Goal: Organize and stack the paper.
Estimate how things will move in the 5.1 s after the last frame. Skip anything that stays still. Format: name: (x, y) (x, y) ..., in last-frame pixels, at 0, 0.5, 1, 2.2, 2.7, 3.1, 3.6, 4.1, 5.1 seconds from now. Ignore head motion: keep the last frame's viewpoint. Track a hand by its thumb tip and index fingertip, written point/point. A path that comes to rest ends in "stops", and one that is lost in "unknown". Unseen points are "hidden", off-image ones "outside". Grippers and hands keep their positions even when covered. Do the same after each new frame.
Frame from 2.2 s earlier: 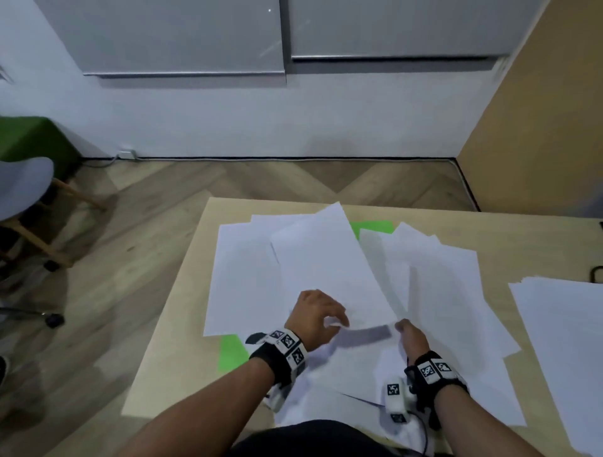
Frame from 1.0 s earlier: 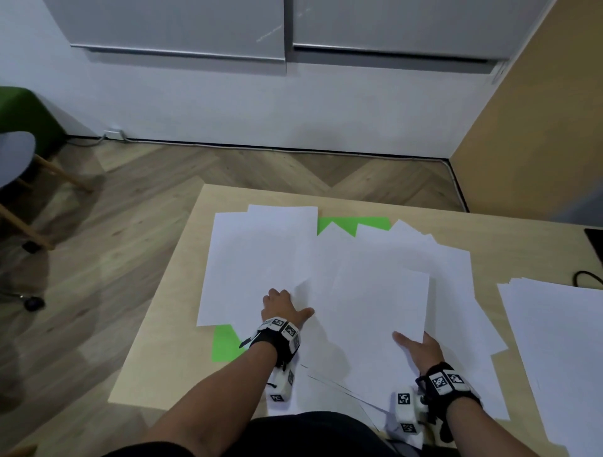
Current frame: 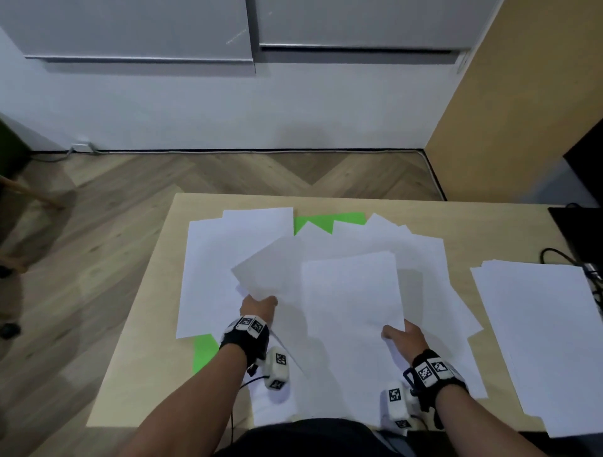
bunch of white paper sheets: (351, 325) (326, 315) (324, 313) (327, 247) (333, 261) (346, 265) (472, 292) (558, 332) (579, 342)
left hand: (276, 301)/(265, 301) (310, 300)/(298, 302) (298, 311)/(302, 304) (292, 271)/(288, 249) (297, 289)/(294, 277) unknown
right hand: (383, 334)/(393, 332) (352, 313)/(352, 312) (351, 314)/(354, 303) (360, 270)/(363, 256) (355, 288)/(354, 282) (373, 304)/(372, 296) (507, 319)/(506, 310) (588, 351)/(599, 346) (491, 323)/(502, 311)

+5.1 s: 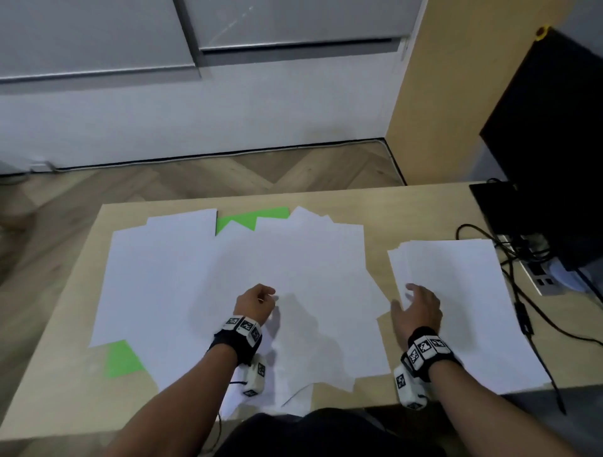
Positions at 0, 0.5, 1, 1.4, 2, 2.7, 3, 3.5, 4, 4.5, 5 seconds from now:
bunch of white paper sheets: (466, 311) (257, 301) stops
bunch of white paper sheets: (203, 325) (191, 339) (183, 332) (177, 326) (180, 322) (160, 304) (139, 302) (156, 301) (198, 315) (189, 300) (168, 222)
spread of loose white paper: (297, 302) (244, 299) (181, 305) (129, 305) outside stops
left hand: (272, 298)/(276, 294) (194, 316)/(148, 309) (183, 304)/(149, 295) (174, 301)/(145, 290) (166, 291)/(160, 282) (126, 275)/(120, 273) (128, 275)/(129, 271) (99, 250)/(97, 246) (168, 307)/(165, 309) (163, 279)/(166, 282) (140, 244)/(141, 233)
right hand: (396, 302)/(408, 289) (295, 304)/(330, 289) (239, 327)/(270, 295) (241, 332)/(268, 295) (231, 318)/(261, 290) (228, 312)/(256, 290) (208, 290)/(238, 253) (198, 282)/(209, 278) (221, 303)/(229, 295) (207, 296)/(226, 291) (215, 239)/(224, 229)

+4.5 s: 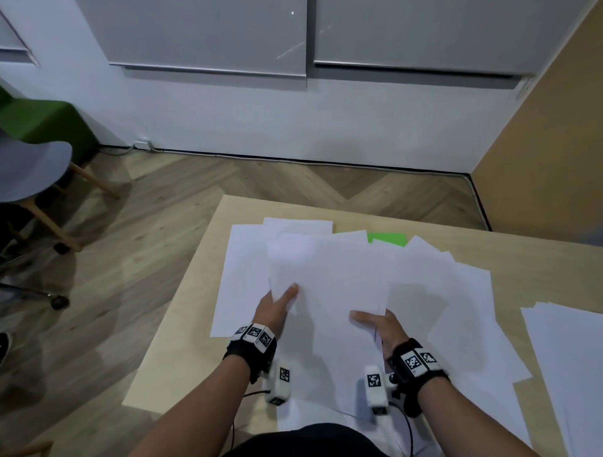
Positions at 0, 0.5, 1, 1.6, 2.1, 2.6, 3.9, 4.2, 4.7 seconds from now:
bunch of white paper sheets: (330, 316) (357, 238) (366, 255) (350, 263) (355, 338) (345, 339) (342, 343) (338, 343) (337, 342)
few white paper sheets: (250, 273) (250, 273) (250, 273) (250, 273) (273, 272) (270, 272) (273, 272) (273, 278) (260, 258)
left hand: (300, 286)/(291, 287) (312, 252)/(310, 240) (319, 261)/(319, 238) (312, 290)/(313, 271) (281, 293)/(263, 291) (256, 294)/(221, 297) (242, 295)/(238, 286) (250, 300)/(243, 295) (232, 275)/(228, 268)
right hand: (349, 316)/(352, 312) (381, 262)/(392, 254) (389, 270)/(395, 256) (366, 296)/(372, 288) (378, 331)/(387, 327) (379, 340)/(382, 332) (377, 339)/(377, 333) stops

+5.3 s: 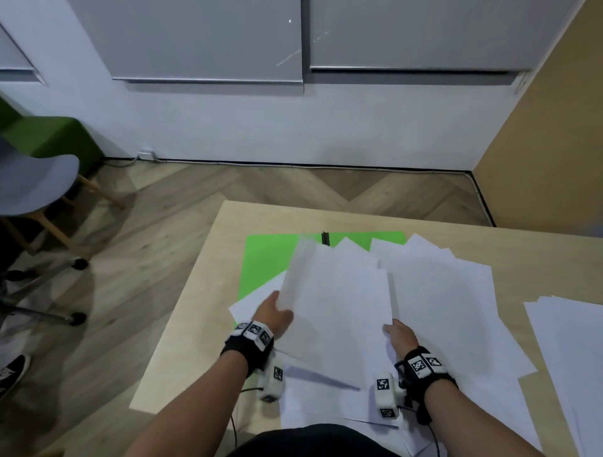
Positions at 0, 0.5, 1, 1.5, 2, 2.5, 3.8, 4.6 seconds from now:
bunch of white paper sheets: (344, 349) (357, 346) (364, 347) (371, 347) (366, 349) (356, 366) (359, 276) (364, 274)
white paper sheet: hidden (307, 316) (314, 305) (296, 276) (270, 264) (343, 300) hidden hidden
left hand: (289, 311)/(286, 296) (297, 308)/(273, 299) (315, 317)/(300, 309) (269, 277)/(261, 273) (260, 268)/(251, 257) (311, 282)/(310, 272) (323, 285)/(321, 274) (334, 309)/(331, 302)
right hand: (386, 330)/(382, 332) (388, 340)/(389, 330) (391, 341)/(394, 337) (397, 341)/(400, 337) (399, 342)/(399, 339) (416, 301)/(406, 321) (386, 289)/(389, 275) (378, 313)/(382, 302)

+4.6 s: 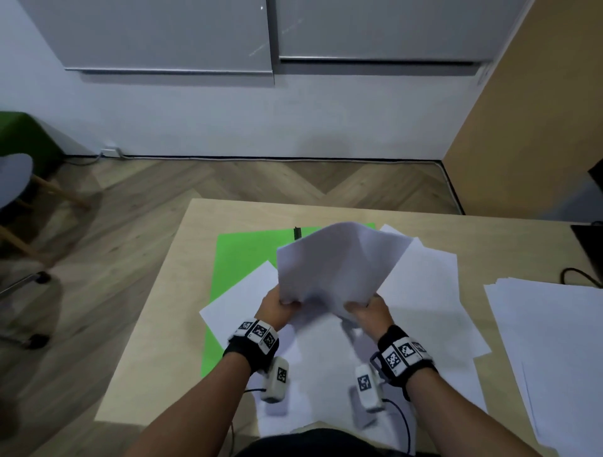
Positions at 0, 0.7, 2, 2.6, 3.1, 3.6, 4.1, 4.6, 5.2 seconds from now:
bunch of white paper sheets: (337, 266) (391, 264) (534, 356) (518, 322) stops
bunch of white paper sheets: hidden hidden hidden (350, 349) (318, 342) (322, 333) (318, 331) (312, 328) (296, 322)
spread of loose white paper: (358, 330) (358, 330) (358, 330) (393, 324) (352, 317) (346, 300) (331, 293) (326, 300) (315, 298)
left hand: (302, 303)/(300, 296) (393, 311)/(392, 305) (546, 359)/(511, 354) (298, 333)/(263, 336) (260, 333)/(232, 347) (281, 319)/(255, 329) (283, 319)/(271, 329) (283, 318)/(279, 310) (260, 305)/(250, 300)
right hand: (346, 304)/(349, 293) (449, 293)/(459, 278) (564, 377)/(578, 364) (428, 327)/(453, 306) (365, 336)/(394, 319) (343, 332)/(384, 302) (314, 330)/(350, 301) (312, 329)/(331, 300) (324, 325)/(333, 305)

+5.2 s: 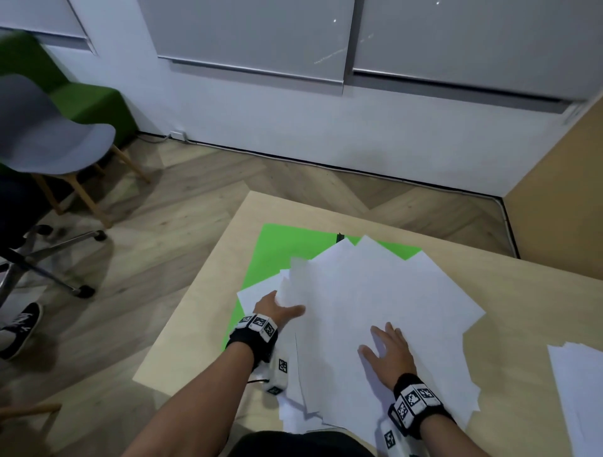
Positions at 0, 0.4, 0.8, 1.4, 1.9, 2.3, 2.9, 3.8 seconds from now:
bunch of white paper sheets: (334, 335) (303, 308) (274, 251) (283, 302) (269, 320) (295, 321) (342, 336) (356, 353)
spread of loose white paper: (391, 320) (392, 325) (418, 335) (418, 335) (418, 335) (418, 335) (418, 335) (395, 317)
left hand: (304, 310)/(292, 301) (281, 290)/(270, 272) (253, 253)/(244, 238) (258, 330)/(244, 337) (252, 357)/(240, 363) (224, 314)/(222, 317) (297, 300)/(288, 299) (311, 309)/(277, 301)
right hand: (362, 345)/(374, 326) (365, 348)/(373, 330) (367, 330)/(371, 335) (336, 322)/(340, 320) (319, 329)/(321, 320) (359, 322)/(367, 327) (364, 339)/(371, 330) (380, 344)/(385, 347)

